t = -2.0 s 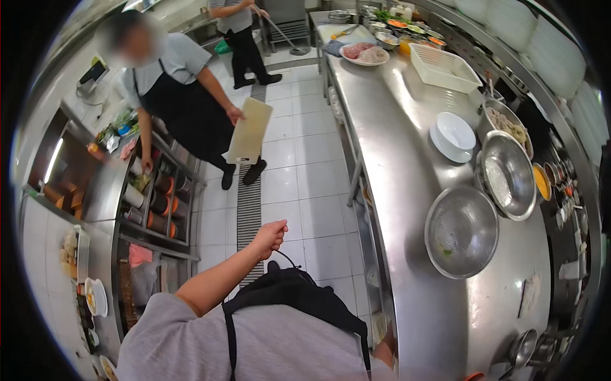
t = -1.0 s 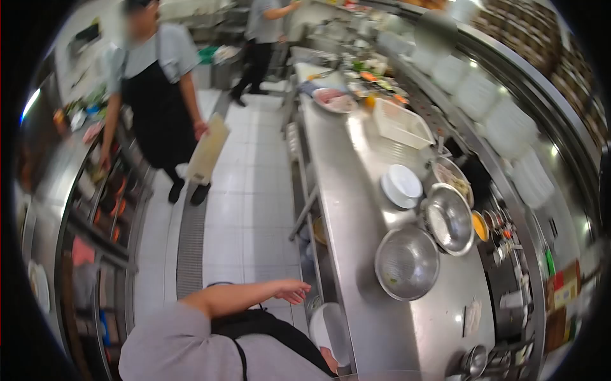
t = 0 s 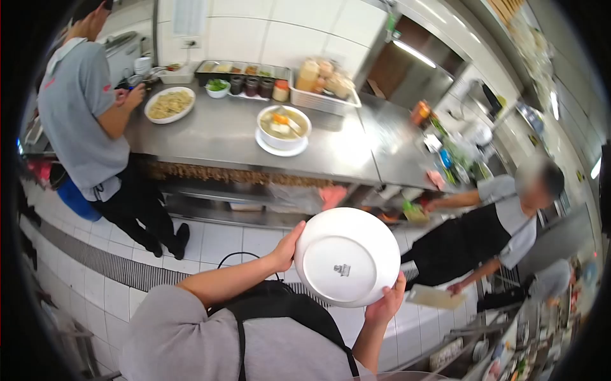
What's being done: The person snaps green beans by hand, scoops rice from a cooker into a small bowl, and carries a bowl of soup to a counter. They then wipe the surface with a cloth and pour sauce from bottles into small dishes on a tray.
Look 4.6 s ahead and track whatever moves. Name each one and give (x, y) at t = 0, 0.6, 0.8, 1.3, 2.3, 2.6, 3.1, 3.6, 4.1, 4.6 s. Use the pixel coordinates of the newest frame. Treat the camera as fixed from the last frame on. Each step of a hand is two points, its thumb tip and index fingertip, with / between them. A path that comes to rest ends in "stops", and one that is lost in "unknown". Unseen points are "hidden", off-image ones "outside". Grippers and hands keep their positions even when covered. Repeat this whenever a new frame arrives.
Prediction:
large white plate: (347, 257) (288, 118) (284, 121) (284, 126) (282, 133) (282, 133) (272, 128) (262, 123) stops
white bowl of soup on a saucer: (284, 129) (285, 142) (285, 146) hidden hidden hidden hidden hidden hidden hidden
white dish of fried rice: (170, 105) (170, 105) (170, 105) (170, 105) (170, 105) (170, 105) (170, 105) (170, 105) (172, 104) (182, 99)
left hand: (304, 221)/(318, 225) (269, 106)/(257, 112) (266, 113)/(254, 121) (269, 114)/(261, 124) (212, 138)/(211, 137) (215, 139)/(215, 138) (214, 139)/(213, 137) (175, 127)/(168, 133) (170, 114)/(163, 124) (193, 116)/(192, 120)
right hand: (386, 284)/(395, 268) (313, 108)/(313, 107) (304, 110)/(305, 111) (303, 116)/(305, 119) (302, 141)/(297, 143) (301, 141)/(296, 142) (292, 138)/(287, 139) (280, 133)/(275, 135) stops

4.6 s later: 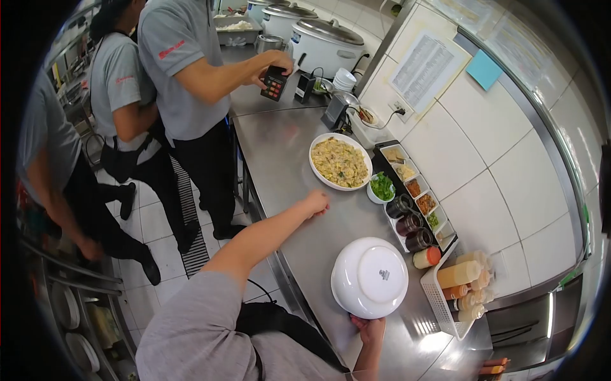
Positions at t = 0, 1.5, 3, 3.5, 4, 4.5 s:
large white plate: (369, 277) (332, 227) stops
left hand: (329, 195)/(326, 197) (304, 245)/(299, 229) (297, 241)/(290, 223) (297, 240)/(292, 223) (295, 242)/(294, 224) (301, 239)/(295, 228)
right hand: (371, 306)/(367, 300) (479, 284)/(490, 279) (345, 257)/(344, 252) stops

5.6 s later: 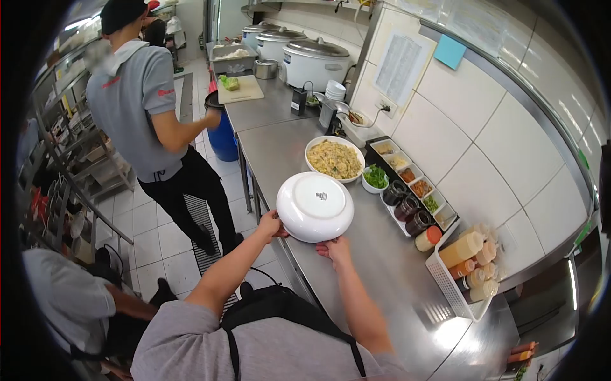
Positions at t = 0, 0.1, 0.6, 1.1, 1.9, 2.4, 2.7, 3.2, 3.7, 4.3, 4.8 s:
large white plate: (315, 207) (310, 203) (290, 183) (287, 179) (272, 147) (274, 125) stops
left hand: (283, 218)/(281, 209) (278, 214)/(277, 205) (259, 187)/(262, 182) (260, 182)/(262, 178) (248, 148)/(252, 146) (253, 130)/(257, 128) (254, 125)/(257, 124) (251, 128)/(253, 130) (260, 171)/(265, 173) (342, 295)/(348, 290) (349, 293)/(352, 287)
right hand: (324, 236)/(323, 234) (319, 232)/(318, 230) (293, 212)/(295, 208) (303, 182)/(318, 189) (282, 145)/(298, 157) (285, 122)/(300, 135) (286, 118)/(301, 130) (290, 145)/(303, 161) (302, 263)/(316, 286) outside outside

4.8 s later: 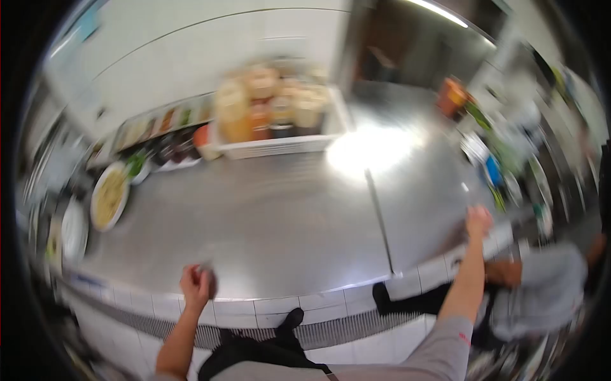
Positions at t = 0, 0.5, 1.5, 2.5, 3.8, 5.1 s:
pink cloth: (480, 217) (303, 258) (89, 226) (95, 235) stops
small black device with white label: (70, 195) (70, 195) (70, 195) (72, 185) (83, 178) (83, 178)
steel bowl of green beans: (78, 175) (78, 175) (78, 175) (78, 175) (69, 187) (82, 150)
left hand: (204, 270)/(199, 264) (208, 276)/(204, 268) (74, 298)/(75, 292) (70, 189)/(70, 177) (63, 191)/(64, 192) (78, 153)/(81, 154)
right hand: (472, 207)/(475, 210) (301, 235)/(291, 243) (90, 231)/(88, 227) (94, 247)/(92, 239) stops

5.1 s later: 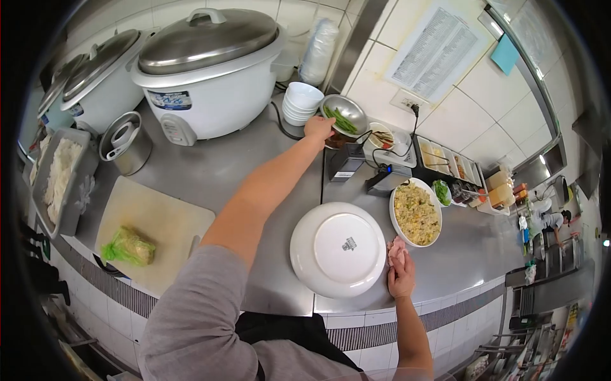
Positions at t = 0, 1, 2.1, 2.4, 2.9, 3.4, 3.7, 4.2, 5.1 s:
large white plate: (338, 250) (338, 250) (338, 250) (339, 249) (337, 249) (309, 229) (290, 206) (278, 167) (279, 147)
pink cloth: (396, 252) hidden (401, 262) stops
steel bowl of green beans: (343, 116) (333, 126) stops
stack of small white bowls: (301, 104) (299, 95) (198, 153) stops
left hand: (333, 116)/(329, 117) (295, 100)/(291, 97) (194, 166)/(197, 162) (197, 167)/(203, 171) (300, 240)/(303, 242) (269, 224)/(274, 225) (248, 202)/(254, 204) (239, 160)/(243, 166) (242, 140)/(246, 146)

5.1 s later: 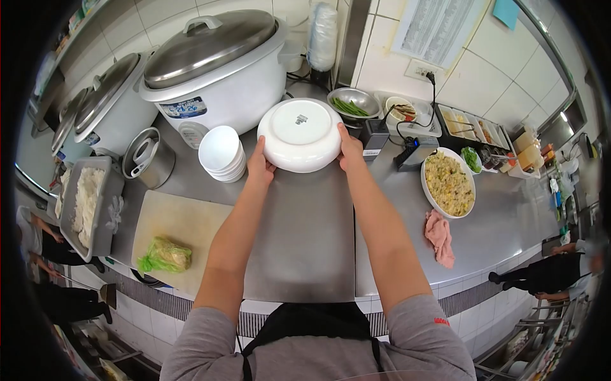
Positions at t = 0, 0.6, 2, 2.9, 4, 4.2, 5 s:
pink cloth: (439, 237) (439, 237) (372, 229) (373, 228) (502, 269) (500, 209) (530, 213)
stack of small white bowls: (222, 153) (222, 153) (306, 76) (312, 74) (411, 108) (411, 108) hidden
left hand: (262, 133)/(268, 139) (194, 164)/(193, 167) (301, 88)/(303, 87) (309, 68)/(309, 73) (498, 249)/(499, 250) (508, 212)/(500, 202) (533, 216)/(533, 205)
right hand: (340, 121)/(337, 131) (445, 216)/(450, 208) (361, 239)/(361, 229) (363, 240)/(366, 225) (497, 297)/(510, 279) (509, 306)/(517, 298) (484, 337)/(482, 338)

